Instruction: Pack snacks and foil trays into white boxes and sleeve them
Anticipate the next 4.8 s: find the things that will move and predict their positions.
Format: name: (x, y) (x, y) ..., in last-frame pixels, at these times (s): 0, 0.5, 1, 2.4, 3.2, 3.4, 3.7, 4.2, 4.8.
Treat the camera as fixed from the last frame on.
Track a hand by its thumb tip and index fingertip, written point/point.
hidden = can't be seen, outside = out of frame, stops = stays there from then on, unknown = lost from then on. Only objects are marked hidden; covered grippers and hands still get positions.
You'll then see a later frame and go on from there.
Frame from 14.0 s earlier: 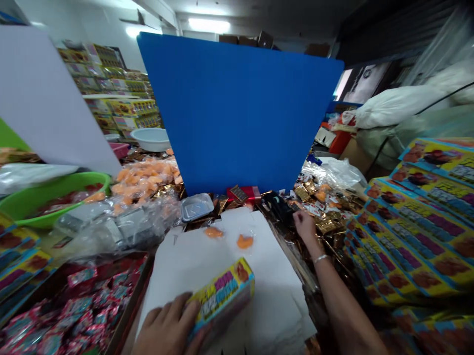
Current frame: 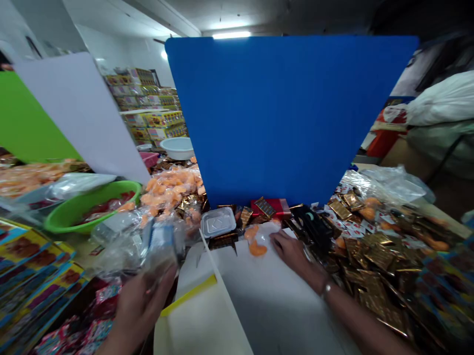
foil tray: (161, 247) (207, 322) (226, 344) outside (227, 348) (222, 349) (221, 348) (222, 354) (222, 340)
gold foil snack packet: hidden (240, 223) outside outside outside outside outside stops
left hand: (167, 278)/(172, 280) outside/(208, 324) (206, 337)/(213, 324) (163, 295)/(157, 297) outside/(240, 331) outside/(236, 340) outside/(233, 330) outside/(228, 322) outside/(226, 317)
right hand: (272, 239)/(267, 236) (245, 224)/(248, 223) outside outside (270, 349)/(265, 354) (311, 291)/(304, 293) (300, 241)/(297, 239) (310, 237)/(304, 234) (346, 301)/(348, 304)

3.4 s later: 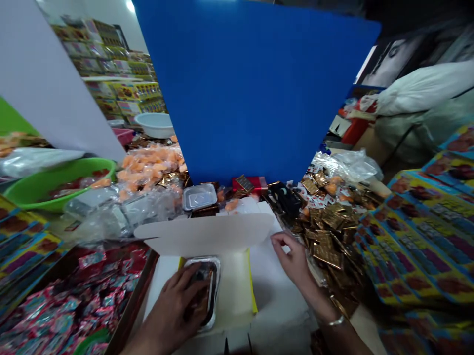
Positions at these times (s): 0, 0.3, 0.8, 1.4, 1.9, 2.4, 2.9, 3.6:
wrapped wooden stick: hidden hidden hidden (298, 244) (298, 245) (233, 311) (217, 303) (196, 285)
left hand: (198, 308)/(212, 284) (195, 307)/(210, 278) (197, 305)/(206, 274) (205, 296)/(205, 270) (204, 289)/(204, 270) (222, 301)/(221, 301) (206, 288)/(205, 274) (182, 281)/(188, 284)
right hand: (273, 245)/(268, 247) (271, 212)/(269, 211) (281, 210)/(277, 208) (302, 253)/(303, 255) (309, 239)/(303, 247) (250, 316)/(238, 316) (233, 314)/(232, 319) (211, 288)/(203, 288)

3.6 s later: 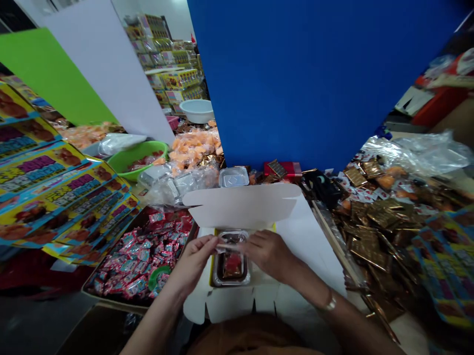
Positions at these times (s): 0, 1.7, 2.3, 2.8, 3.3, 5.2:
wrapped wooden stick: (231, 247) hidden hidden hidden (231, 263) (231, 263)
orange snack in clear wrapper: hidden hidden (350, 162) (350, 227) (375, 240) hidden
small wrapped orange snack: hidden hidden hidden (305, 204) (310, 215) (310, 215)

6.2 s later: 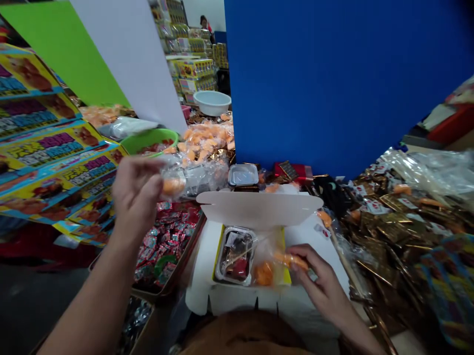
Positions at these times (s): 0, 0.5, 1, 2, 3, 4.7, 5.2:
yellow printed snack box: (253, 253) (253, 253) (253, 250) (254, 256) (253, 261) (253, 269) (271, 284)
foil tray: (236, 255) (238, 255) (235, 248) hidden (233, 269) hidden hidden
orange snack in clear wrapper: (289, 260) (275, 248) (274, 249) hidden hidden hidden hidden
left hand: (155, 179)/(160, 167) (243, 264)/(246, 252) (272, 280)/(278, 246) unknown
right hand: (296, 268)/(286, 258) (251, 296)/(258, 249) (299, 216)/(303, 211) (286, 263)/(285, 242) (283, 259)/(284, 239) (292, 285)/(276, 258) (304, 294)/(292, 251)

